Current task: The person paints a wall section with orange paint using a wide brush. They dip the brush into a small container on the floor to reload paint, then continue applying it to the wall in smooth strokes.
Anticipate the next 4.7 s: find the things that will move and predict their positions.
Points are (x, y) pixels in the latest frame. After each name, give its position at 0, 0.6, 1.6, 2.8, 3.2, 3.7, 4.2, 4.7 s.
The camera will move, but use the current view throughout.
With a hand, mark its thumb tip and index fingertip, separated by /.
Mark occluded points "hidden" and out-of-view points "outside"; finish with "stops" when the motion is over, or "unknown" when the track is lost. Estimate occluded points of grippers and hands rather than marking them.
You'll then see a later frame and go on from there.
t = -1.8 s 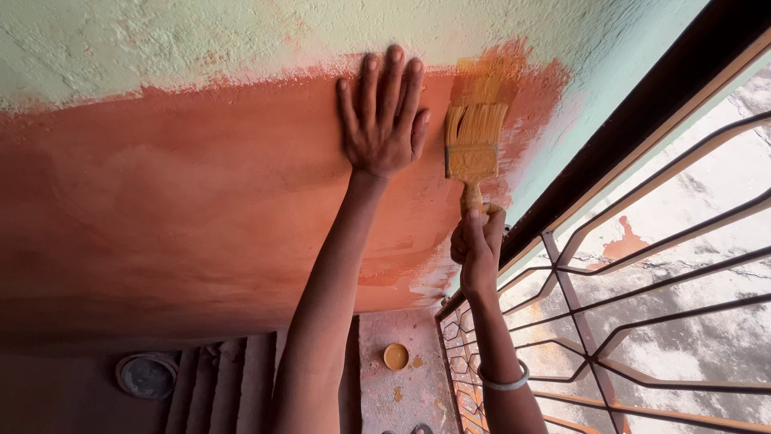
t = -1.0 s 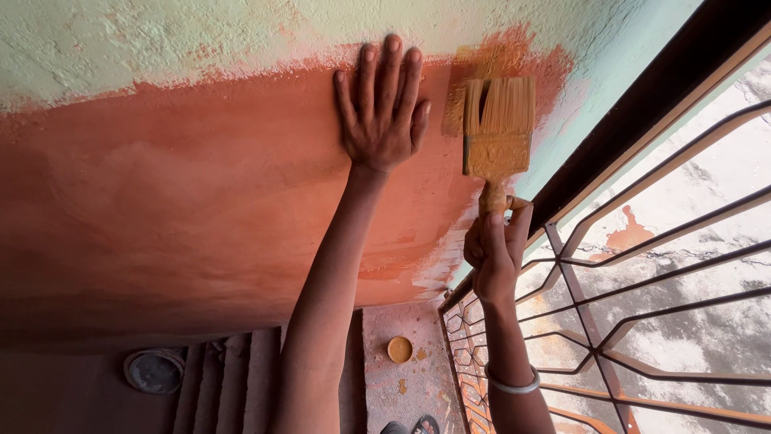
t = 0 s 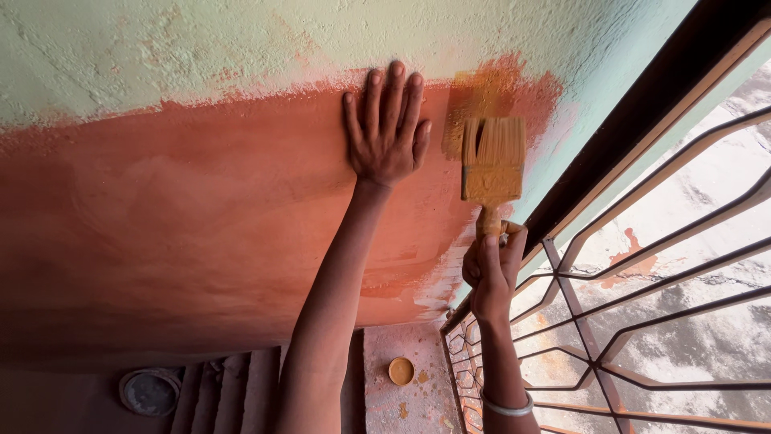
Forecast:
wide paintbrush coated in orange paint: (492, 180) (487, 142) (490, 153) (483, 157) (485, 171) (487, 177) (487, 178) (492, 170)
right hand: (493, 236)/(492, 234) (486, 202)/(485, 201) (489, 211)/(489, 209) (485, 207)/(481, 208) (484, 230)/(484, 222) (486, 233)/(483, 228) (487, 234)/(483, 229) (492, 229)/(490, 222)

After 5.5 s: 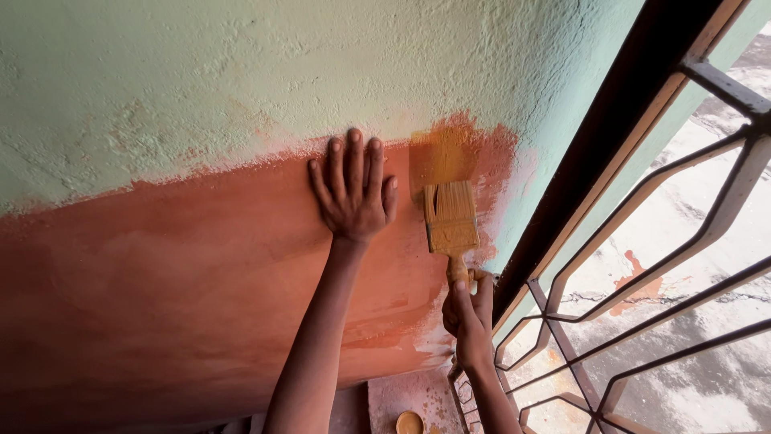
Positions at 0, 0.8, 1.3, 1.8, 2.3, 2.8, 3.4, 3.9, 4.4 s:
wide paintbrush coated in orange paint: (453, 234) (466, 203) (456, 197) (456, 189) (452, 195) (438, 200) (443, 234) (455, 231) (468, 223)
left hand: (391, 177)/(375, 138) (395, 175)/(380, 136) (395, 176)/(380, 138) (395, 175)/(391, 138) (395, 177)/(390, 139) stops
right hand: (460, 281)/(458, 272) (471, 263)/(470, 250) (462, 256)/(457, 248) (463, 247)/(459, 244) (458, 249)/(455, 245) (444, 250)/(444, 249) (451, 281)/(449, 276) (465, 280)/(459, 277) (476, 278)/(471, 277)

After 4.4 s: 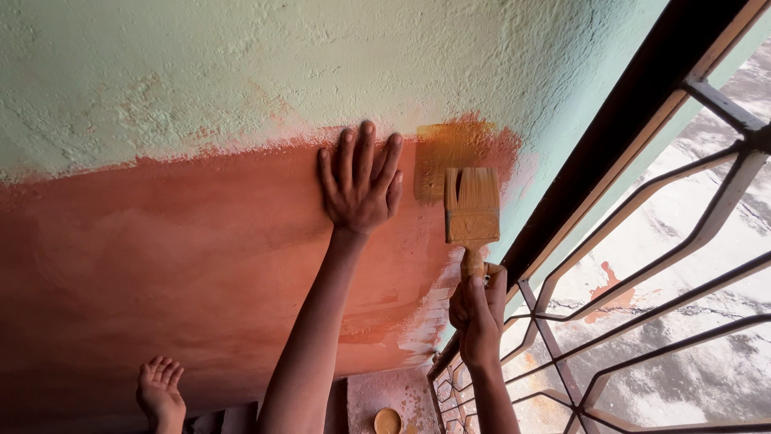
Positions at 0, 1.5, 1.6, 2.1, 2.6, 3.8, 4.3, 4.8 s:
wide paintbrush coated in orange paint: (472, 223) (453, 184) (448, 206) (437, 204) (438, 213) (474, 173) (472, 196) (460, 217)
right hand: (478, 276)/(473, 275) (458, 241)/(454, 242) (452, 251)/(449, 250) (443, 249)/(441, 246) (443, 258)/(441, 256) (478, 227)/(469, 222) (476, 244)/(465, 238) (464, 262)/(457, 257)

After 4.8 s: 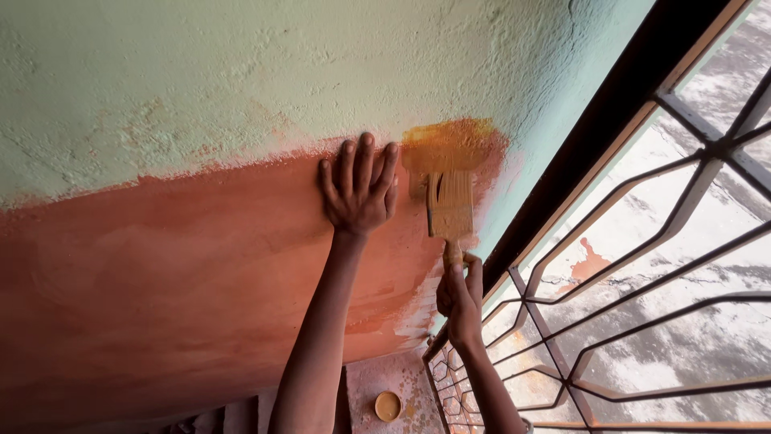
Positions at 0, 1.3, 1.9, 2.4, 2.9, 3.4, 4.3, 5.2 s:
wide paintbrush coated in orange paint: (451, 219) (477, 191) (470, 224) (447, 222) (441, 212) (448, 198) (458, 201) (430, 227)
right hand: (456, 260)/(449, 255) (483, 234)/(474, 230) (480, 263)/(470, 258) (455, 270)/(452, 260) (447, 263)/(443, 258) (452, 251)/(451, 242) (461, 255)/(457, 247) (438, 270)/(434, 264)

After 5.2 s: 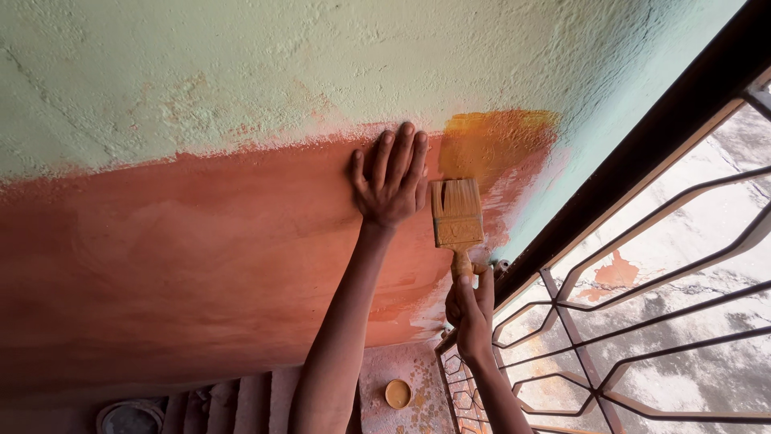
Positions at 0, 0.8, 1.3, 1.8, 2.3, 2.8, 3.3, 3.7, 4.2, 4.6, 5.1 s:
wide paintbrush coated in orange paint: (459, 229) (484, 182) (482, 203) (476, 224) (456, 241) (461, 211) (482, 199) (498, 194) (503, 196) (513, 220) (500, 224)
left hand: (424, 167)/(421, 136) (423, 165)/(421, 133) (422, 170)/(419, 137) (420, 167)/(419, 135) (421, 167)/(419, 135) (421, 169)/(420, 137) (416, 171)/(413, 143) (414, 166)/(409, 136) (413, 172)/(404, 141) stops
right hand: (464, 274)/(461, 268) (485, 238)/(480, 234) (481, 256)/(478, 251) (480, 274)/(475, 271) (461, 282)/(458, 281) (465, 255)/(460, 253) (487, 243)/(479, 244) (496, 248)/(490, 247) (504, 247)/(498, 249) (514, 273)/(506, 269) (506, 275)/(498, 273)

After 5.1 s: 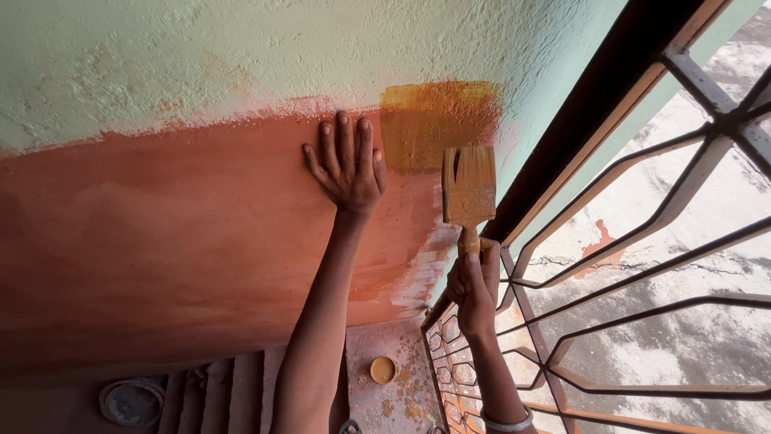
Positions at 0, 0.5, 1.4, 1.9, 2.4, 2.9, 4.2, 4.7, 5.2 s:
wide paintbrush coated in orange paint: (469, 203) (453, 211) (438, 231) (435, 235) (420, 233) (409, 225) (425, 216) (417, 236) (405, 228)
right hand: (473, 255)/(467, 253) (457, 260)/(454, 257) (443, 265)/(438, 265) (438, 269)/(435, 268) (423, 268)/(422, 268) (414, 260)/(413, 259) (426, 261)/(424, 258) (418, 275)/(418, 275) (409, 263)/(409, 262)

